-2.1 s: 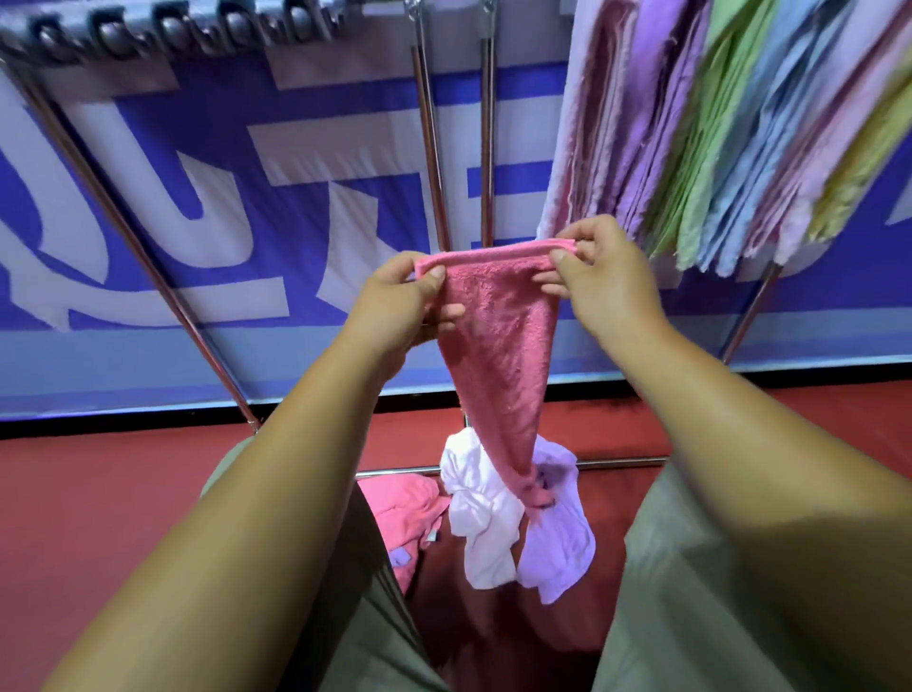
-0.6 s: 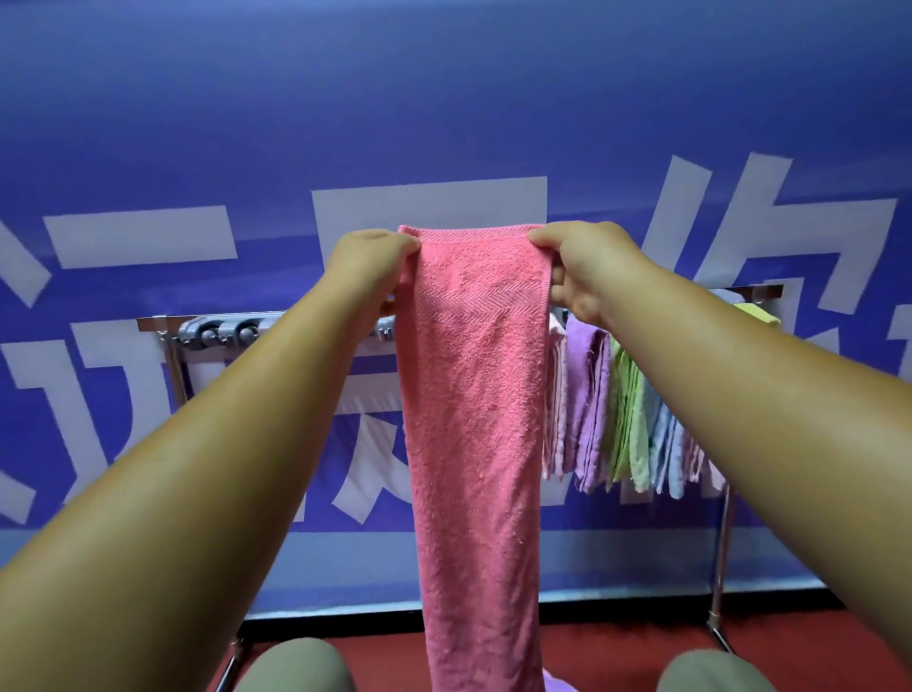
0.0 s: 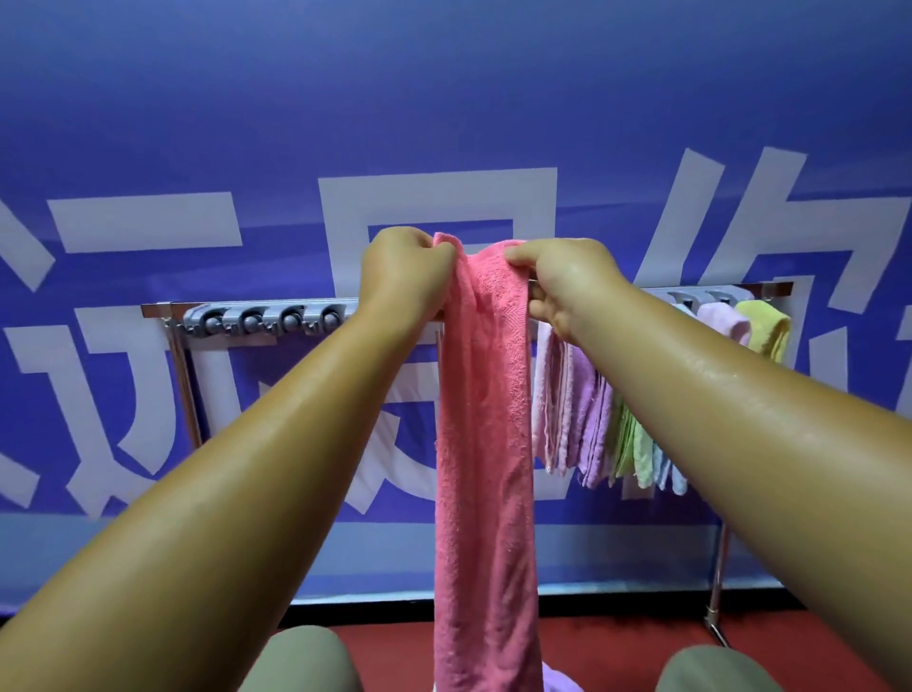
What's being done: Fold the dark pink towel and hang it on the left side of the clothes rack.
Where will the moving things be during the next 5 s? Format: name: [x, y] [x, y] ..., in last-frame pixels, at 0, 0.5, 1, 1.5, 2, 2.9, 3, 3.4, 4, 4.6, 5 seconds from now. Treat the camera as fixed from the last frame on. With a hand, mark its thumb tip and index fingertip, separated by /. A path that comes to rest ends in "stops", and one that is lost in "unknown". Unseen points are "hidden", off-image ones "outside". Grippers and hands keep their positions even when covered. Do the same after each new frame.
dark pink towel: [486, 464] [511, 480] [501, 476] [493, 462] [502, 456] [485, 512] [487, 523] [494, 517] [489, 510] [491, 502] [488, 501]
left hand: [434, 247]/[437, 276] [480, 279]/[494, 294] [495, 255]/[489, 255] [503, 341]/[502, 349] [475, 299]/[489, 313] [453, 377]/[465, 422] [455, 413]/[465, 461] [484, 578]/[472, 593] [472, 585]/[474, 594] [500, 606]/[485, 612] [504, 543]/[470, 533]
right hand: [505, 265]/[506, 261] [483, 257]/[487, 252] [498, 257]/[487, 268] [531, 258]/[515, 260] [520, 332]/[508, 349] [496, 415]/[476, 415] [506, 430]/[480, 435] [506, 482]/[497, 475] [504, 486]/[501, 480] [507, 505]/[507, 492] [500, 498]/[494, 486]

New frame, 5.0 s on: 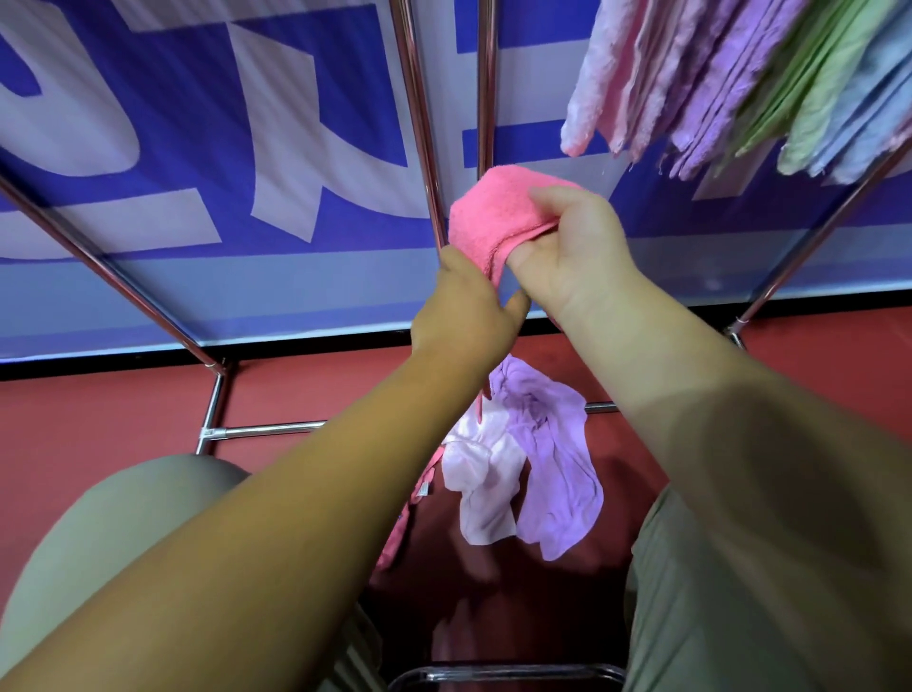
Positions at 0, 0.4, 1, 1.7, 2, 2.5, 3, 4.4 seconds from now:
dark pink towel: [496, 214] [496, 212] [468, 266] [401, 136] [348, 33] outside outside outside
left hand: [523, 284]/[464, 270] [446, 240]/[448, 232] [430, 194]/[444, 179] [244, 80]/[213, 19] outside outside outside [343, 285]/[338, 295]
right hand: [519, 207]/[508, 187] [537, 257]/[516, 201] [511, 250]/[507, 239] [407, 37]/[391, 61] outside outside outside [407, 238]/[405, 256]

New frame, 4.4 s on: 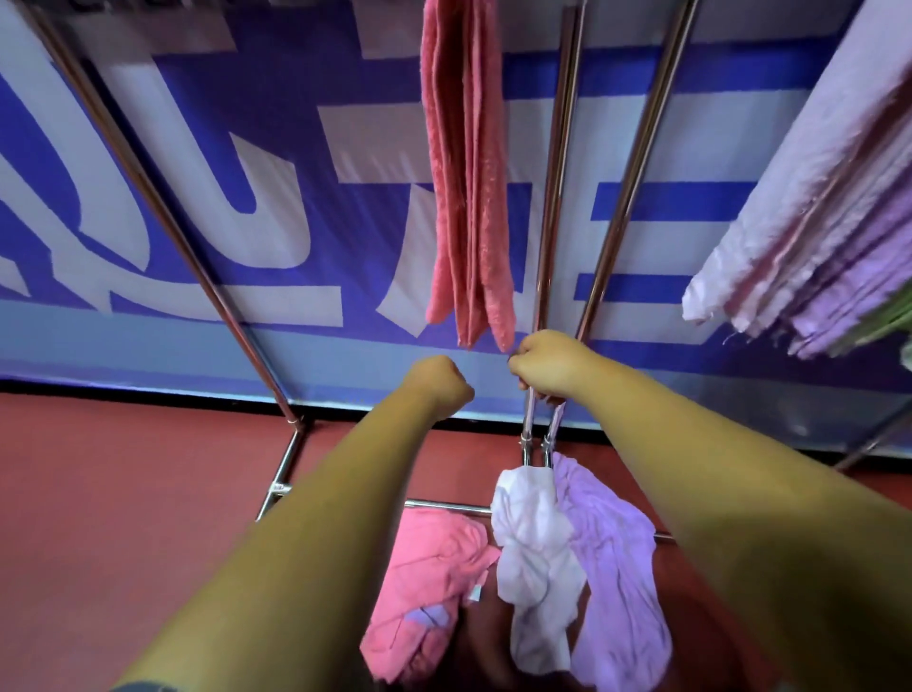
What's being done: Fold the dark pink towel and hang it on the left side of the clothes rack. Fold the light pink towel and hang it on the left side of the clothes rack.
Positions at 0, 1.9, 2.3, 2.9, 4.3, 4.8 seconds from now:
light pink towel: [536, 564] [545, 527] [549, 598] outside outside outside
left hand: [457, 396]/[453, 404] [536, 558]/[543, 568] [520, 533]/[577, 528] [585, 509]/[646, 474] [619, 439]/[607, 435] [620, 428]/[618, 412]
right hand: [526, 367]/[522, 382] [559, 562]/[557, 524] [555, 555]/[555, 551] [598, 533]/[597, 499] [613, 474]/[614, 478] [609, 455]/[612, 480]

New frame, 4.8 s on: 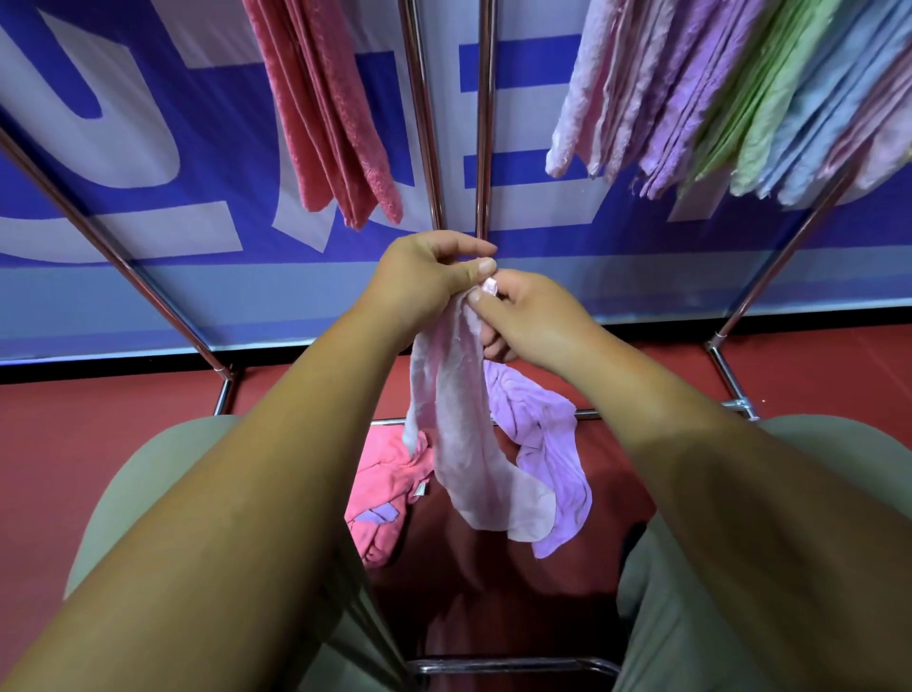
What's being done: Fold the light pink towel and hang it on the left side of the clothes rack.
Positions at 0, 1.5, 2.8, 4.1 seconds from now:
light pink towel: [466, 421] [474, 408] [473, 434] [477, 377]
left hand: [486, 267]/[485, 256] [415, 326]/[418, 318] [437, 329]/[439, 318] [389, 166]/[404, 174]
right hand: [477, 292]/[483, 316] [512, 269]/[512, 294] [450, 327]/[456, 342] [583, 146]/[569, 155]

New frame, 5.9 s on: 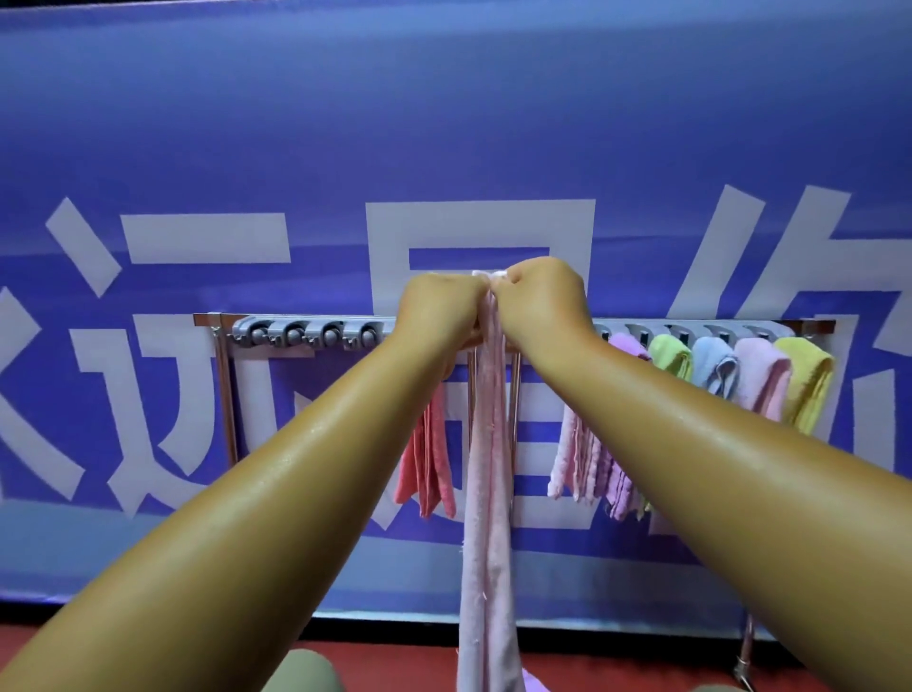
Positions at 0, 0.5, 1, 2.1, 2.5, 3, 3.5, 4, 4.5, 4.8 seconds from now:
light pink towel: [487, 485] [482, 488] [491, 484] [488, 493] [469, 521] [469, 492] [468, 465] [460, 426] [434, 434] [397, 491]
right hand: [506, 278]/[506, 300] [486, 279]/[485, 299] [520, 279]/[511, 284] [520, 370]/[465, 415] [481, 406]/[461, 415] [473, 444]/[470, 440] [468, 435]/[489, 417] [466, 439]/[467, 423] [426, 462]/[419, 466] [406, 434]/[441, 442]

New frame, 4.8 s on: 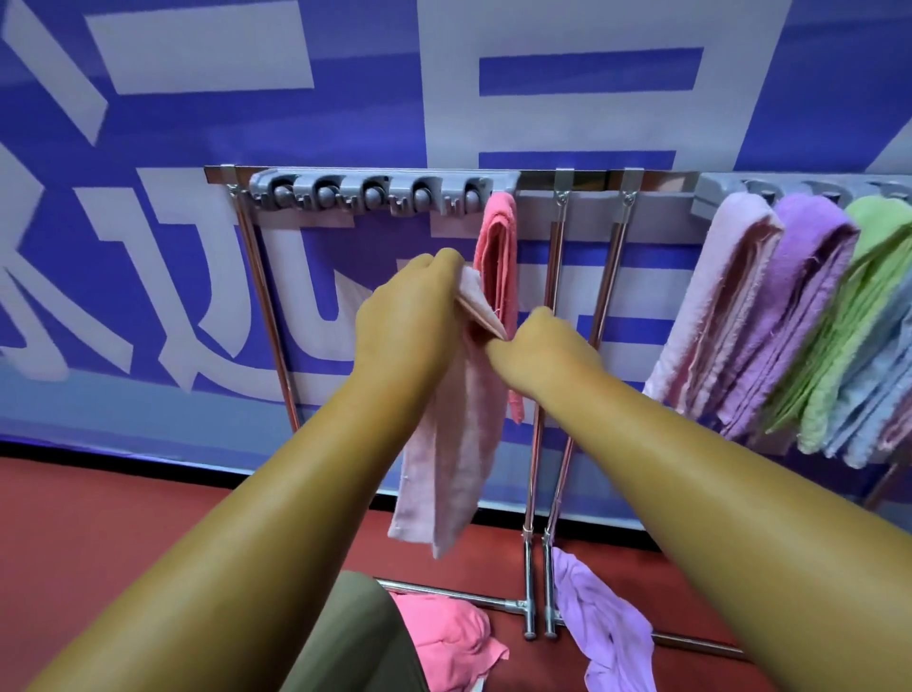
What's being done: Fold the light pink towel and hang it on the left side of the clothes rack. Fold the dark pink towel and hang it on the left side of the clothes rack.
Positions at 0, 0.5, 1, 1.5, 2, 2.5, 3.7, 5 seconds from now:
light pink towel: [459, 392] [443, 349] [454, 301] [465, 311] [469, 321] [451, 295] [433, 365] hidden
left hand: [449, 295]/[448, 272] [369, 251]/[369, 247] [376, 191]/[385, 190] [407, 211]/[417, 208] [414, 231]/[421, 233] [420, 308]/[421, 312] [459, 543]/[457, 557] [439, 659]/[427, 639]
right hand: [481, 329]/[524, 342] [453, 249]/[455, 264] [478, 188]/[475, 193] [490, 207]/[484, 201] [477, 230]/[473, 216] [467, 308]/[469, 314] [513, 537]/[513, 550] [529, 678]/[532, 689]

